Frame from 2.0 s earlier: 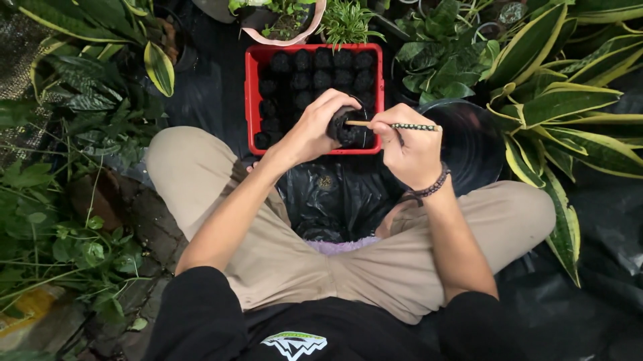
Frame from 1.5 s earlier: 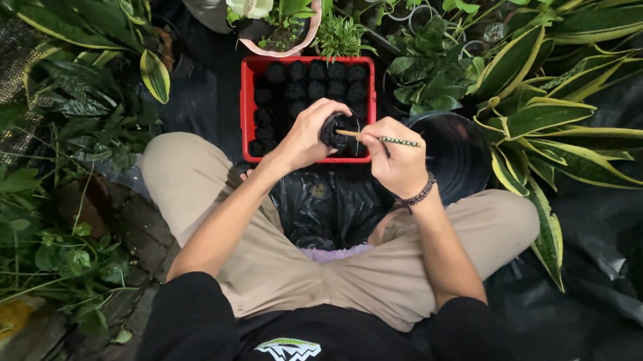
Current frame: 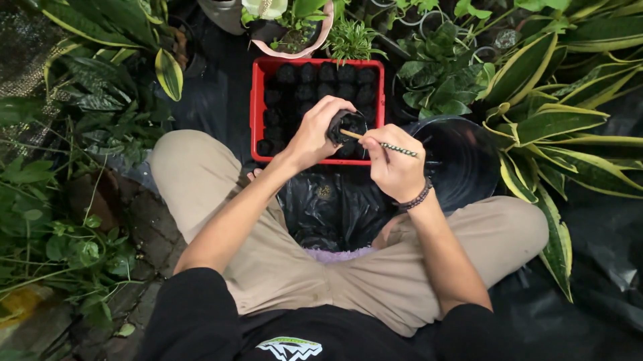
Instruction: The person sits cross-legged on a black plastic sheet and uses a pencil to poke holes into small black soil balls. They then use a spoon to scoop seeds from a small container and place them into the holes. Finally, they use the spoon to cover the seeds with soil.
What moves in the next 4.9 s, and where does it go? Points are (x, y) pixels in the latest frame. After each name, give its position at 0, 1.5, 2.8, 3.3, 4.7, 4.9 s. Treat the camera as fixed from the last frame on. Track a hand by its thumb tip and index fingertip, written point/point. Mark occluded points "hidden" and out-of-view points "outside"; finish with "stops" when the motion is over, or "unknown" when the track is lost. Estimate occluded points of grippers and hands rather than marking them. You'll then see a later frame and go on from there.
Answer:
small black soil-filled seedling bag: (347, 127) (324, 106) (231, 70) (222, 58) (324, 115) (313, 108)
wooden stick with patterned handle: (380, 143) (457, 122) (308, 176) (280, 160) (389, 117) (429, 137)
small clear cup of seeds: (325, 193) (325, 193) hidden hidden (355, 137) (345, 127)
left hand: (341, 138)/(355, 110) (337, 122)/(333, 90) (262, 87)/(239, 54) (252, 73)/(225, 40) (351, 139)/(339, 103) (341, 126)/(327, 94)
right hand: (367, 138)/(362, 144) (470, 114)/(451, 120) (311, 192)/(319, 192) (295, 175)/(300, 176) (380, 131)/(376, 122) (412, 125)/(406, 113)

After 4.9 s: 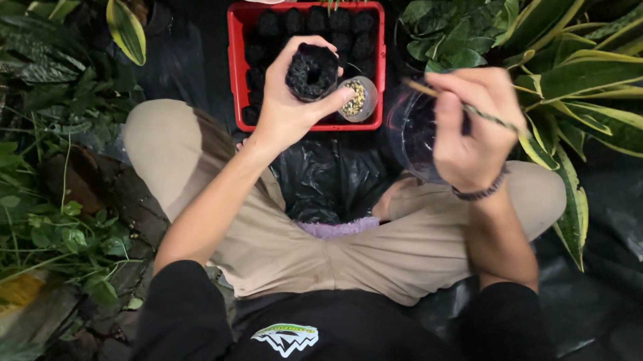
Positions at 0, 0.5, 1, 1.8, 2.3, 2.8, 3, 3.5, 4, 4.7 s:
small black soil-filled seedling bag: (312, 72) (293, 65) (303, 76) (304, 78) (304, 79) (304, 80) (305, 80) (305, 83) (303, 80) (341, 111)
wooden stick with patterned handle: (464, 105) (449, 171) (431, 168) (429, 169) (427, 167) (429, 167) (432, 167) (440, 164) (475, 134) (513, 97)
small clear cup of seeds: (357, 99) (346, 86) (352, 95) (352, 96) (352, 98) (352, 98) (353, 98) (353, 102) (350, 99) (368, 133)
left hand: (349, 93)/(330, 53) (334, 82)/(310, 39) (340, 93)/(321, 49) (342, 94)/(323, 52) (342, 95)/(323, 52) (343, 95)/(322, 52) (343, 95)/(324, 53) (343, 99)/(324, 54) (341, 94)/(322, 52) (364, 130)/(358, 92)
right hand: (442, 90)/(434, 74) (437, 172)/(438, 163) (416, 163)/(415, 158) (406, 158)/(408, 156) (408, 157)/(409, 155) (412, 159)/(410, 154) (415, 160)/(412, 153) (424, 157)/(422, 151) (483, 130)/(470, 117) (563, 99)/(537, 82)

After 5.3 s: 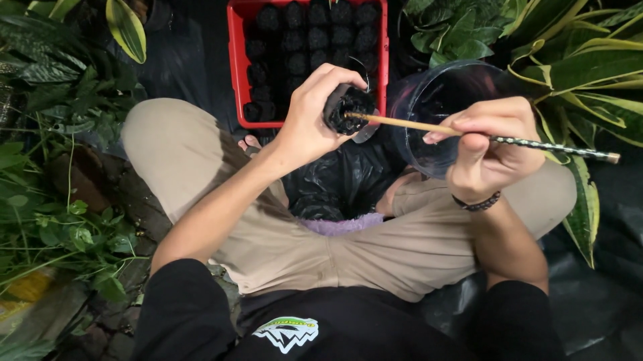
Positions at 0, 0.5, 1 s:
wooden stick with patterned handle: (482, 136) (428, 163) (501, 111)
right hand: (467, 134)/(463, 119) (399, 158)/(401, 151) (513, 108)/(494, 98)

